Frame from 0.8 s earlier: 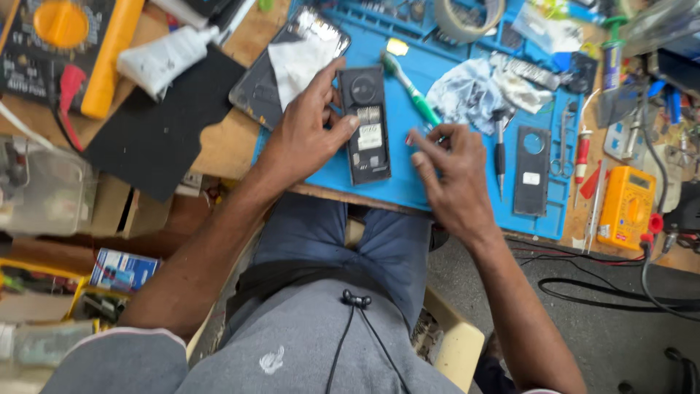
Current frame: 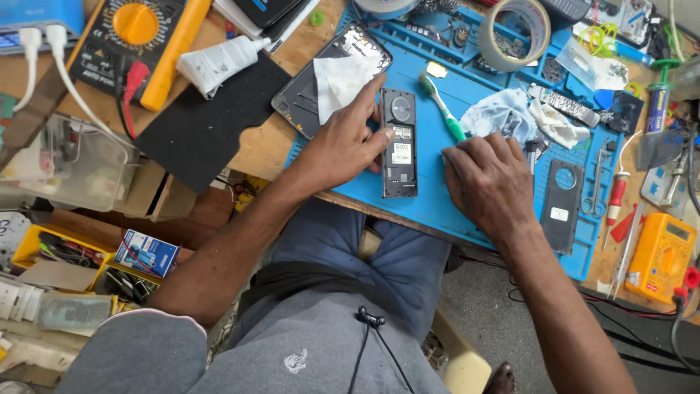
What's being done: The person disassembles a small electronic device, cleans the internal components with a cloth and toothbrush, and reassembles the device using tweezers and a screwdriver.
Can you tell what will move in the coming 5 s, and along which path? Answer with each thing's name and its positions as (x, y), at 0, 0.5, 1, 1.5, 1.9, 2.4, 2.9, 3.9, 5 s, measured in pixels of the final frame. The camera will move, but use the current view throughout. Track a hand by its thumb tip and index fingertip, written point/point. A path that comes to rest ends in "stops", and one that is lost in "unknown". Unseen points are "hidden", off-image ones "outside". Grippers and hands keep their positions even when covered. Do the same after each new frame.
black feature phone: (399, 143) (396, 145) (395, 146) (394, 145) (394, 146) (394, 145) (394, 147) (409, 146) (444, 132)
small red SIM card: hidden hidden hidden (392, 143) (392, 144) (392, 144) (392, 145) (410, 138) hidden
left hand: (392, 133)/(383, 74) (388, 131)/(379, 78) (386, 132)/(379, 79) (386, 133)/(379, 80) (386, 133)/(379, 81) (386, 134)/(381, 82) (387, 134)/(385, 85) (410, 138)/(414, 82) (461, 133)/(465, 101)
right hand: (448, 163)/(448, 152) (406, 146)/(406, 135) (399, 154)/(397, 143) (398, 152)/(395, 138) (398, 152)/(395, 140) (397, 150)/(396, 139) (403, 145)/(398, 135) (417, 149)/(427, 121) (441, 162)/(448, 137)

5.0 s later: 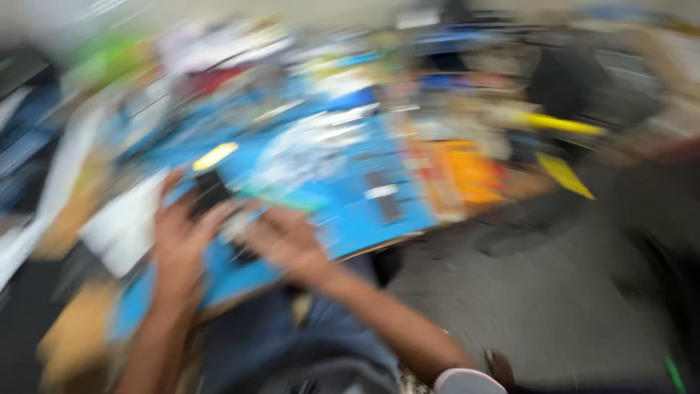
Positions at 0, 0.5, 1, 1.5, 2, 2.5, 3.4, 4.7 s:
black feature phone: (224, 213) (238, 212) (253, 211) (153, 251) (177, 255) (267, 303) (237, 125) (277, 149)
small red SIM card: hidden hidden hidden (149, 242) (172, 244) hidden hidden (279, 142)
black phone battery: hidden hidden hidden hidden hidden hidden (330, 156) (307, 161)
left hand: (227, 210)/(216, 185) (336, 161)/(341, 150) (215, 203)/(252, 179) (96, 257)/(160, 226) (126, 256)/(181, 226) (248, 340)/(252, 293) (190, 106)/(247, 102) (237, 133)/(287, 128)

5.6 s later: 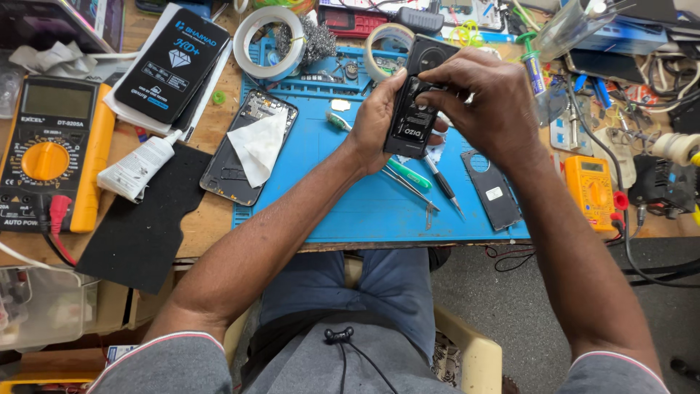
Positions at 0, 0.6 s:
black feature phone: (419, 97) (425, 58)
left hand: (397, 70)/(439, 90) (415, 61)/(418, 25)

